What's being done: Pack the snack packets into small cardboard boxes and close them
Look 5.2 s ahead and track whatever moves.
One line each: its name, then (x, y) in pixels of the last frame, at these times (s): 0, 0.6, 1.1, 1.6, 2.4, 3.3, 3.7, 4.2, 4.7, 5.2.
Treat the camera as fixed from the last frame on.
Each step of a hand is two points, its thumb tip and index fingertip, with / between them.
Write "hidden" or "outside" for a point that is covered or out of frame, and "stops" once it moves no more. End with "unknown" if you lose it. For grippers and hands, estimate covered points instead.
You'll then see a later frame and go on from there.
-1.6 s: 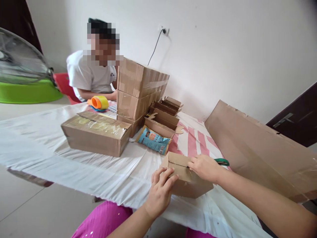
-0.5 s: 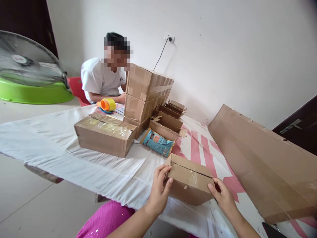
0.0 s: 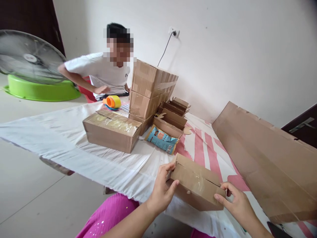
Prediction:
small brown cardboard box: (197, 184) (198, 188) (195, 181) (194, 181) (195, 181) (201, 183) (202, 181) (203, 180) (203, 183) (198, 183)
small white and blue sticker: hidden hidden hidden (172, 170) hidden (235, 233) outside outside hidden hidden
left hand: (177, 178)/(174, 164) (179, 182)/(178, 167) (174, 180)/(179, 181) (169, 174)/(170, 169) (166, 172)/(169, 172) (184, 207)/(188, 213) (187, 199)/(191, 198) (188, 197)/(193, 198) (183, 192)/(194, 187) (180, 188)/(188, 180)
right hand: (216, 192)/(221, 194) (204, 182)/(195, 181) (196, 199)/(191, 183) (195, 196)/(195, 190) (193, 196)/(194, 187) (237, 222)/(236, 230) unknown

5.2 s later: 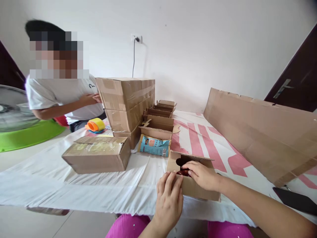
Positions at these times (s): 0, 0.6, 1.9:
small brown cardboard box: (193, 177) (187, 170) (189, 169)
left hand: (177, 188)/(182, 178) (177, 184)/(183, 176) (177, 182)/(175, 170)
right hand: (189, 171)/(181, 168) (175, 165)/(171, 160) (202, 178)/(194, 168)

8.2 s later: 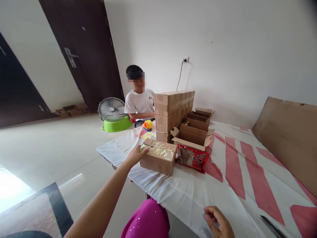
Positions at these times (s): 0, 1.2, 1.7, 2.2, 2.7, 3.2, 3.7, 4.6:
red snack packet: (191, 158) (192, 159) (185, 168) stops
cardboard box with yellowish tape: (158, 156) (208, 203) (212, 204) (218, 198) (225, 199) (226, 198) (220, 195) (220, 195)
small white and blue sticker: hidden hidden hidden (192, 186) (193, 183) (187, 181) outside outside
left hand: (148, 148)/(144, 148) (177, 158)/(182, 168) (188, 205)/(192, 170) (190, 192)/(191, 181) (194, 191)/(192, 187) (189, 181)/(185, 182) outside (178, 171)/(180, 169)

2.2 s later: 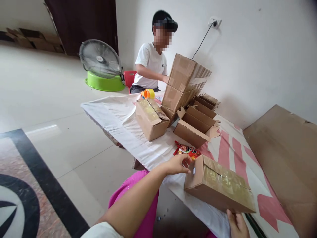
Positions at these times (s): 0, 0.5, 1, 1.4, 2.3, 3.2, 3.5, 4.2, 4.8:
red snack packet: (187, 151) (187, 151) (187, 151) (187, 151) (185, 151) (194, 141) (190, 141) stops
cardboard box with yellowish tape: (219, 185) (219, 185) (218, 183) (227, 186) (227, 186) (227, 186) (229, 186) (226, 197) (224, 195)
green utility knife: (255, 226) (255, 226) (255, 226) (255, 226) (255, 226) (255, 226) (258, 222) (236, 178) (228, 176)
small white and blue sticker: (194, 170) (193, 166) (193, 166) (214, 233) outside hidden hidden hidden hidden
left hand: (191, 175)/(192, 164) (194, 174)/(193, 170) (196, 167)/(190, 166) (207, 228)/(209, 232) (179, 152)/(180, 151) (195, 146)/(194, 145) (218, 187)/(221, 183) (206, 170)/(205, 164) (205, 170)/(204, 169)

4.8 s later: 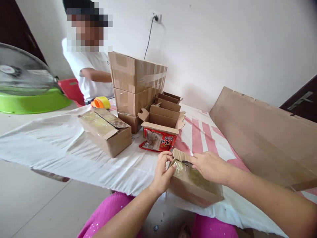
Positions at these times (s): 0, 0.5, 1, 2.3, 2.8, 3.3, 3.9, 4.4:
green utility knife: (188, 164) (195, 169) (213, 175) hidden hidden hidden hidden hidden
left hand: (174, 165)/(173, 164) (172, 165)/(174, 167) (172, 165)/(173, 167) (178, 185)/(185, 176) (179, 185)/(186, 178) (180, 183)/(186, 173) (180, 184)/(186, 170) (173, 167)/(172, 168)
right hand: (195, 165)/(191, 164) (202, 169)/(201, 172) (220, 177)/(214, 178) (219, 188)/(215, 177) unknown

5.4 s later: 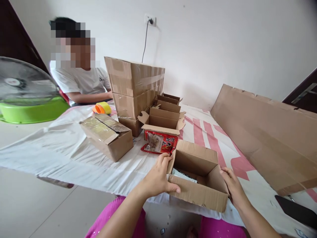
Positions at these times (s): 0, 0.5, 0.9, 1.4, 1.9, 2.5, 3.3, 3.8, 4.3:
cardboard box with yellowish tape: (197, 177) (200, 178) (199, 180) (200, 176) (161, 156) (158, 157) (158, 157) (158, 157) (159, 169)
green and white snack packet: (184, 177) (185, 175) (186, 174) (187, 173) (233, 183) (200, 188) (169, 193) (159, 183) (161, 196)
left hand: (182, 193)/(175, 159) (184, 199)/(177, 183) (180, 199)/(180, 184) (171, 186)/(172, 185) (145, 165)/(152, 154) (196, 201)/(202, 203) (200, 227)/(201, 219) (188, 203)/(185, 190) (145, 146)/(151, 147)
right hand: (221, 169)/(221, 168) (195, 184)/(193, 174) unknown

